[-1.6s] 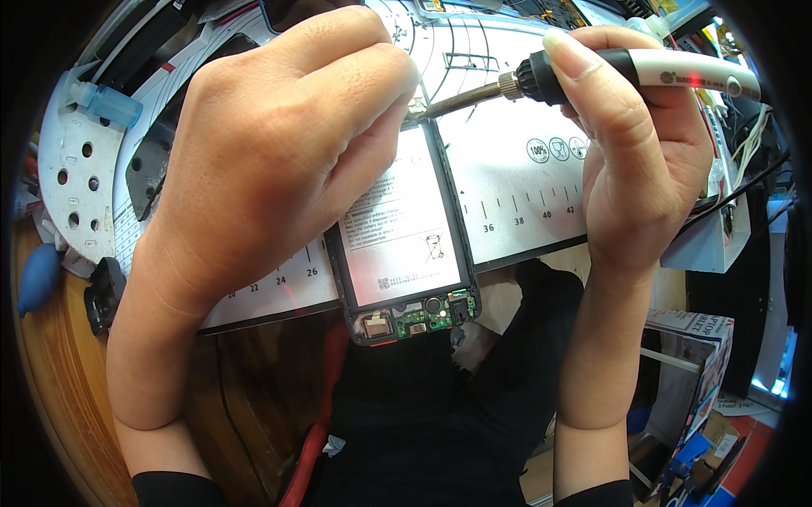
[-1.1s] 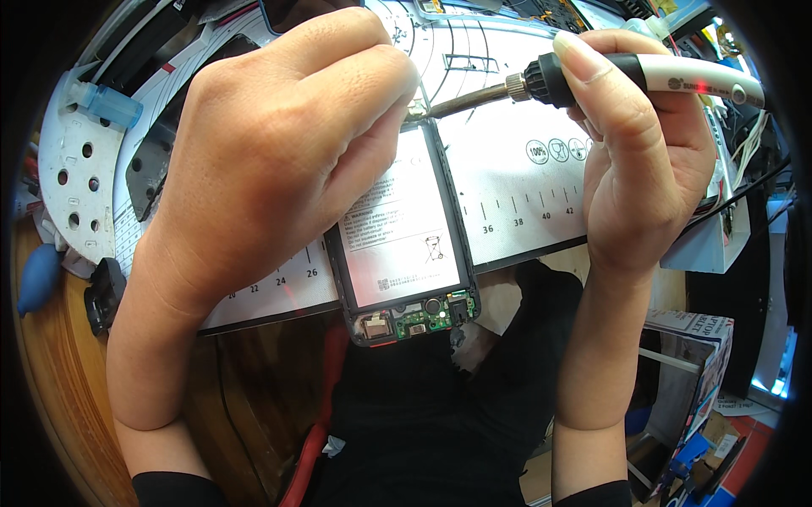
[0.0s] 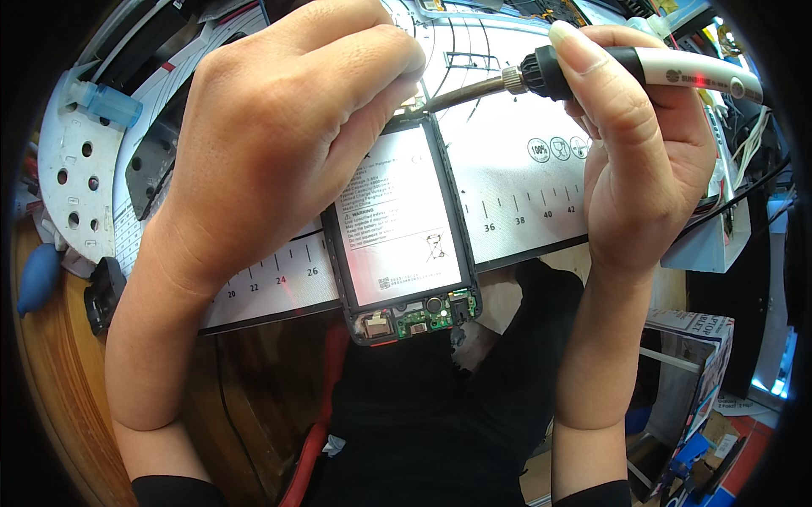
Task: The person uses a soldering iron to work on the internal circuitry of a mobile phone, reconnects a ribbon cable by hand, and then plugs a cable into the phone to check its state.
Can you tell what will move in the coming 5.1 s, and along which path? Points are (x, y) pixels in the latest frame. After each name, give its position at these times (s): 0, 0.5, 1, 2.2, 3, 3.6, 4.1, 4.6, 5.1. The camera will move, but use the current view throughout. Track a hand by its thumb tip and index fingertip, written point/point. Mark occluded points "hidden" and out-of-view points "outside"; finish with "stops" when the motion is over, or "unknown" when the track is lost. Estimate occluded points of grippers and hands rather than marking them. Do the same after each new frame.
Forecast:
soldering iron with white and black handle: (551, 72) (555, 69) (554, 70) (559, 73) (550, 73) (569, 76) (563, 79) (555, 80) (553, 80)
left hand: (406, 84)/(416, 66) (400, 72)/(405, 55) (398, 71)/(406, 54) (409, 92)/(414, 80) (404, 92)/(414, 79) (402, 96)/(416, 81) (368, 77)/(381, 68) (371, 95)/(377, 90) (376, 96)/(383, 92)
right hand: (597, 72)/(581, 23) (598, 58)/(581, 28) (593, 55)/(581, 28) (603, 59)/(585, 24) (586, 58)/(574, 29) (613, 65)/(598, 28) (605, 63)/(593, 33) (588, 62)/(582, 39) (587, 62)/(580, 39)

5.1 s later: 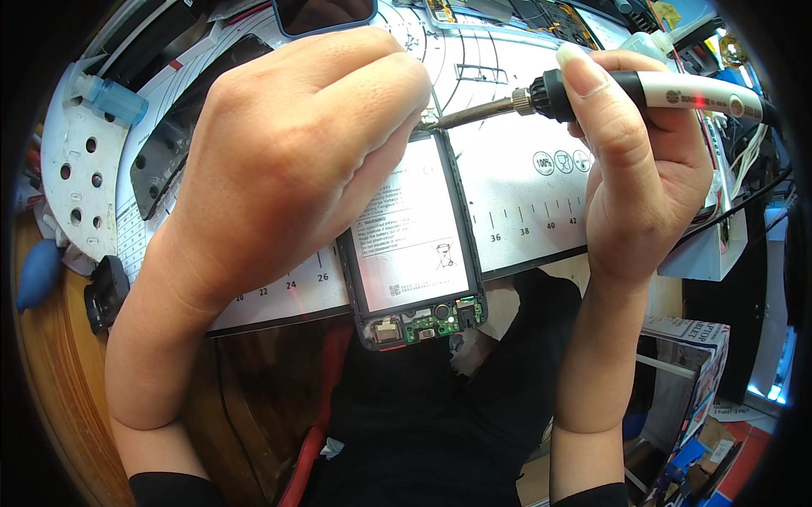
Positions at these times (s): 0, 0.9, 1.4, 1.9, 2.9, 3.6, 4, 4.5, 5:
soldering iron with white and black handle: (558, 96) (561, 96) (566, 96) (563, 94) (562, 91) (563, 90) (581, 91) (600, 143) (593, 147)
left hand: (387, 107)/(395, 103) (384, 109)/(391, 106) (391, 111)/(395, 107) (390, 109)/(393, 108) (389, 107)/(392, 106) (405, 88)/(411, 79) (394, 82)/(402, 72) (340, 67)/(368, 54) (328, 87)/(353, 65)
right hand: (592, 81)/(585, 56) (593, 80)/(587, 55) (604, 92)/(593, 46) (599, 79)/(592, 55) (601, 84)/(589, 46) (604, 75)/(593, 54) (633, 80)/(612, 47) (652, 195)/(622, 125) (634, 207)/(617, 136)

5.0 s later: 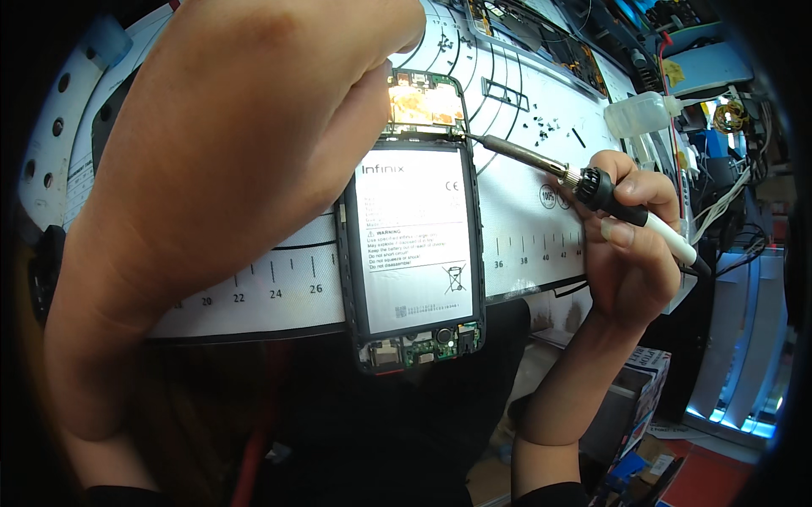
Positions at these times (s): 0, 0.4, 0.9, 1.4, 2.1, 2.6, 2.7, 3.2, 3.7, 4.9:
soldering iron with white and black handle: (596, 190) (594, 186) (591, 185) (591, 185) (591, 185) (592, 185) (593, 184) (596, 183) (659, 183) (620, 293)
opened Infinix phone with exposed battery: (412, 222) (412, 222) (412, 222) (412, 222) (412, 222) (412, 222) (412, 222) (412, 222) (412, 222) (491, 273)
left hand: (366, 66)/(403, 50) (374, 72)/(411, 56) (376, 77)/(412, 62) (375, 77)/(412, 59) (380, 82)/(417, 62) (379, 80)/(416, 58) (374, 81)/(411, 59) (362, 76)/(395, 48) (401, 363)/(482, 250) (624, 358)/(472, 153)

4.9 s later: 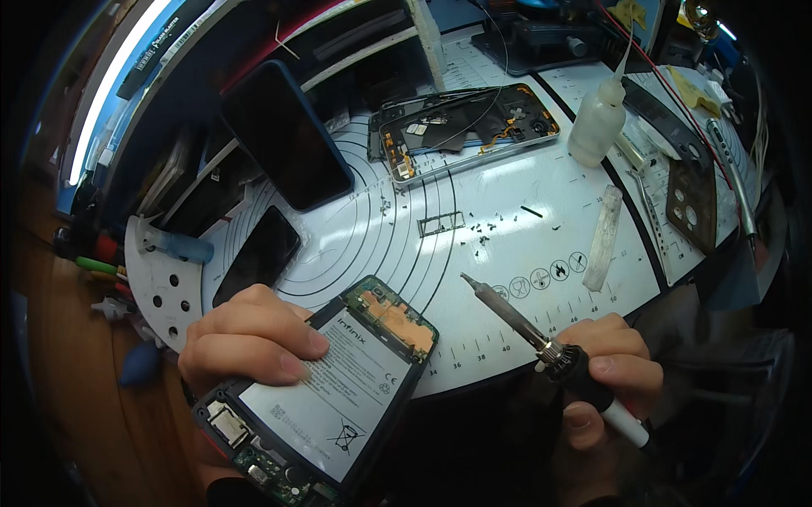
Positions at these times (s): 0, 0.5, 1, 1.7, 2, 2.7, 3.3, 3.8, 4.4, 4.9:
soldering iron with white and black handle: (568, 368) (498, 316) (510, 303) (506, 296) (507, 296) (526, 303) (521, 319) (662, 402) hidden hidden
opened Infinix phone with exposed battery: (332, 393) (354, 403) (363, 407) (369, 411) (369, 411) (342, 398) (314, 376) (284, 354) (335, 347) (430, 408)
left hand: (291, 420)/(289, 369) (312, 457)/(325, 408) (336, 442)/(330, 415) (336, 444)/(334, 425) (338, 443)/(334, 424) (327, 447)/(303, 388) (275, 388)/(271, 334) (244, 377)/(241, 326) (288, 405)/(277, 341) (397, 439)/(403, 438)
right hand: (548, 423)/(595, 363) (456, 379)/(480, 348) (450, 373)/(486, 339) (456, 374)/(491, 330) (457, 372)/(492, 329) (461, 370)/(496, 338) (464, 376)/(489, 355) (567, 466)/(639, 397) unknown

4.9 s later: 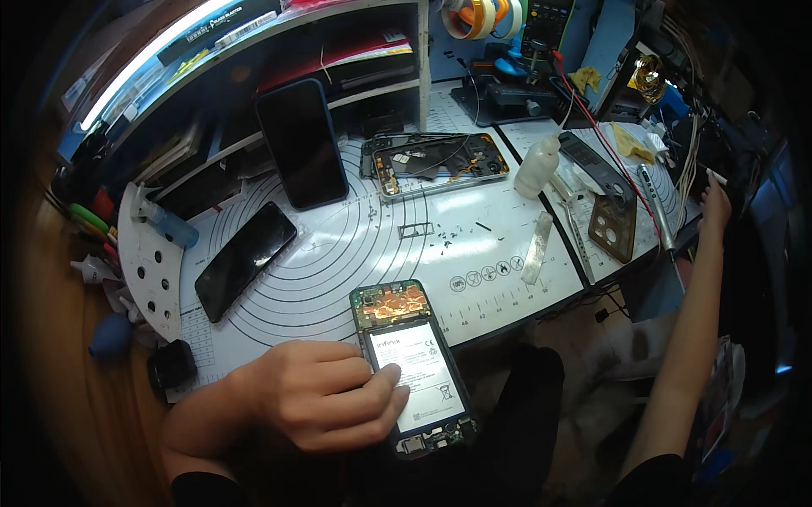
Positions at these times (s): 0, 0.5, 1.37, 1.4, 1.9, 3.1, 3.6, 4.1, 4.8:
soldering iron with white and black handle: (713, 175) (696, 172) stops
opened Infinix phone with exposed battery: (410, 369) (416, 358) (376, 344) (376, 342) (371, 340) (378, 342) (383, 343) (384, 344) (402, 320)
left hand: (385, 398)/(394, 392) (401, 392)/(428, 380) (373, 357)/(376, 355) (369, 354)/(371, 350) (361, 345)/(362, 338) (366, 352)/(365, 359) (379, 363)/(374, 371) (376, 368)/(373, 371) (382, 349)/(389, 351)
right hand: (708, 171)/(707, 180) (455, 321)/(456, 310) (437, 307)/(427, 291) (435, 305)/(425, 289) (435, 303)/(422, 287) (433, 310)/(427, 297) (428, 309)/(434, 298) (437, 332)/(400, 309) (433, 383)/(414, 362)

